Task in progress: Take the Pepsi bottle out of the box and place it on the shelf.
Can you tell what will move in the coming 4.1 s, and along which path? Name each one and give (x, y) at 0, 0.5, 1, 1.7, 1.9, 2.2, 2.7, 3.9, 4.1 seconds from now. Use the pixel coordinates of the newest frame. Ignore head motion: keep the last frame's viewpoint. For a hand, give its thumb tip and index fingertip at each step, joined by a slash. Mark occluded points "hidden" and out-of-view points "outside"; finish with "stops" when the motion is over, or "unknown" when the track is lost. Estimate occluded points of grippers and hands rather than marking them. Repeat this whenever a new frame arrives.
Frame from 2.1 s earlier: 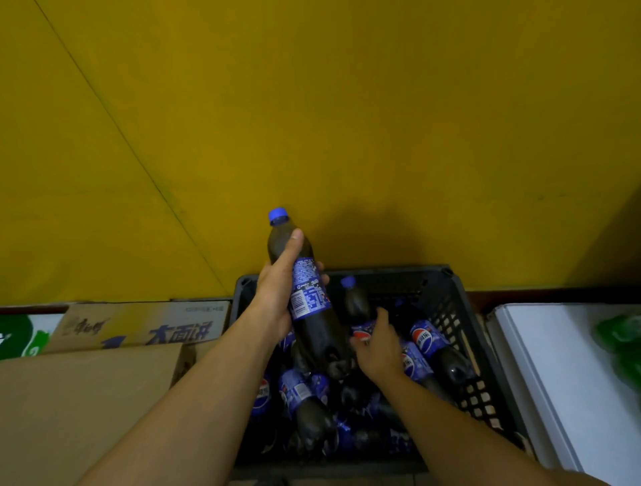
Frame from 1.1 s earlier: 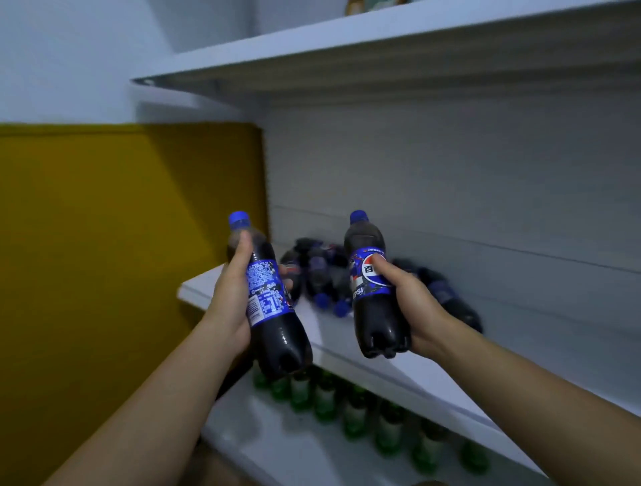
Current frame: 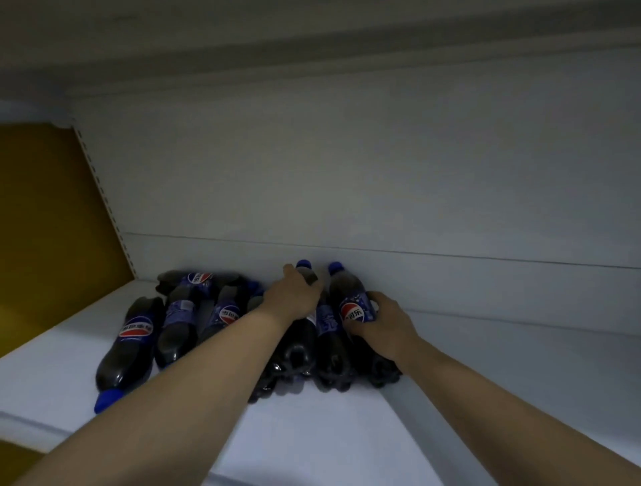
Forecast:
Pepsi bottle with blue cap: (301, 323) (313, 322) (319, 333) stops
Pepsi bottle with blue cap: (359, 321) (363, 325) (390, 374) stops
left hand: (321, 283)/(288, 272) (330, 294)/(302, 263) (208, 254)/(215, 244) unknown
right hand: (343, 323)/(358, 297) (351, 316)/(363, 297) (309, 288)/(304, 262) unknown

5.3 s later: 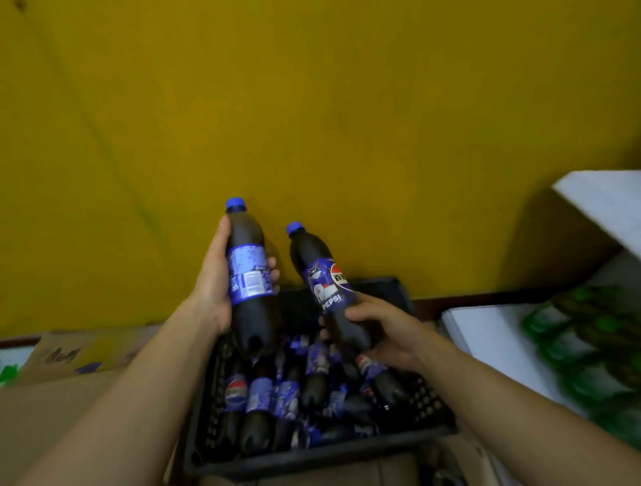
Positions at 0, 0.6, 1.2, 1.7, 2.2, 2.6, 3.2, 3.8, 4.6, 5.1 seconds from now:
Pepsi bottle with blue cap: (249, 276) outside hidden outside outside hidden hidden hidden hidden hidden
Pepsi bottle with blue cap: (379, 377) (379, 377) (379, 377) (379, 377) (379, 377) (379, 377) (379, 377) (374, 370) (365, 365) (290, 307)
left hand: (230, 219)/(267, 253) outside unknown
right hand: (338, 320)/(324, 303) outside unknown

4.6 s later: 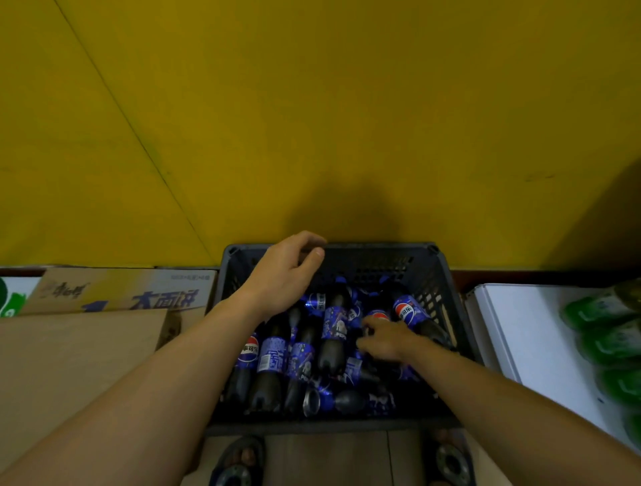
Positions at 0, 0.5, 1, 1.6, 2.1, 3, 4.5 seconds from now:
Pepsi bottle with blue cap: (386, 336) (315, 271) (311, 268) (312, 258) (557, 254) hidden hidden
Pepsi bottle with blue cap: (417, 319) (414, 317) (411, 315) (382, 290) outside hidden hidden
left hand: (321, 249)/(327, 242) (286, 223)/(325, 250) (295, 214)/(328, 250) (298, 200)/(329, 234) (570, 178)/(627, 221) unknown
right hand: (357, 347)/(362, 328) (331, 283)/(337, 237) (392, 321)/(398, 282) (377, 268)/(371, 278) outside unknown

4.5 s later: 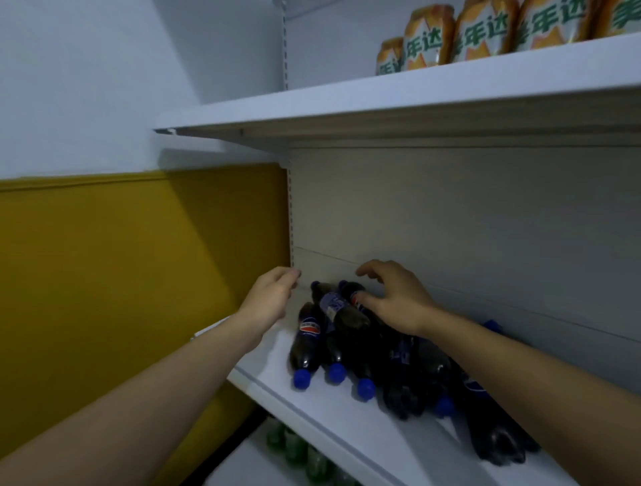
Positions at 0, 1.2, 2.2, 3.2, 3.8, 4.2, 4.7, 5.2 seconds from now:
Pepsi bottle with blue cap: outside outside outside outside outside outside outside (256, 333)
Pepsi bottle with blue cap: hidden hidden hidden hidden outside outside (170, 418) (345, 292)
left hand: (289, 268)/(297, 267) outside outside outside outside outside (4, 435)/(60, 459) (257, 290)/(268, 305)
right hand: (351, 291)/(349, 272) outside outside outside outside outside (173, 372)/(152, 399) (325, 273)/(337, 270)

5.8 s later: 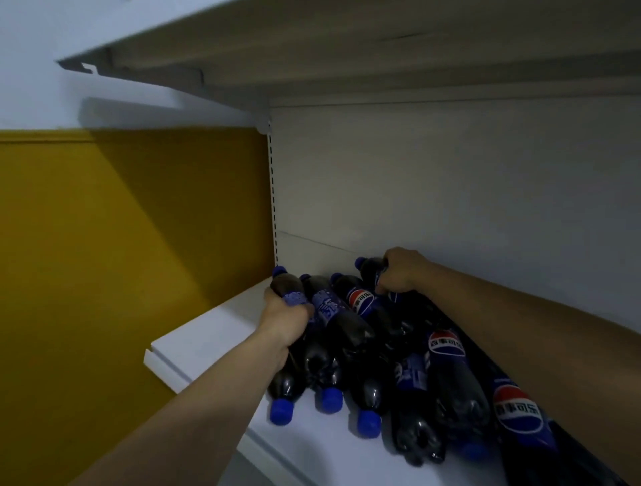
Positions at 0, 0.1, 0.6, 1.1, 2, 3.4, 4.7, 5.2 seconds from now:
Pepsi bottle with blue cap: (299, 311) (299, 312) (286, 317) (264, 329) stops
left hand: (311, 310)/(289, 291) (312, 310)/(289, 288) (299, 301)/(263, 286) (268, 299)/(242, 298) unknown
right hand: (375, 294)/(386, 264) (372, 295)/(383, 264) (368, 280)/(374, 262) (346, 277)/(348, 259) outside unknown

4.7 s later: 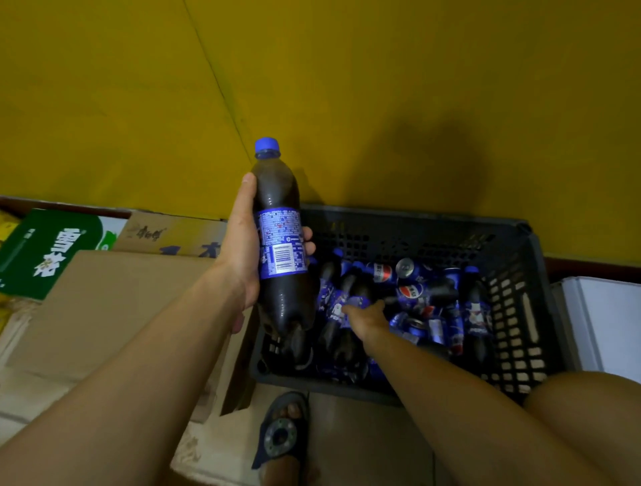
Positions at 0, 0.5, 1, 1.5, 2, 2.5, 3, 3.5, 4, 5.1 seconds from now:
Pepsi bottle with blue cap: (280, 246) (623, 211) hidden hidden hidden hidden hidden hidden hidden hidden
Pepsi bottle with blue cap: (350, 319) (628, 263) hidden hidden hidden hidden hidden hidden hidden hidden
Pepsi bottle with blue cap: hidden (410, 347) (410, 347) (410, 347) (410, 347) (410, 347) (410, 347) (410, 347) (410, 347) (336, 253)
left hand: (255, 176)/(299, 215) (505, 92)/(553, 172) unknown
right hand: (341, 303)/(375, 301) (590, 243)/(579, 236) unknown

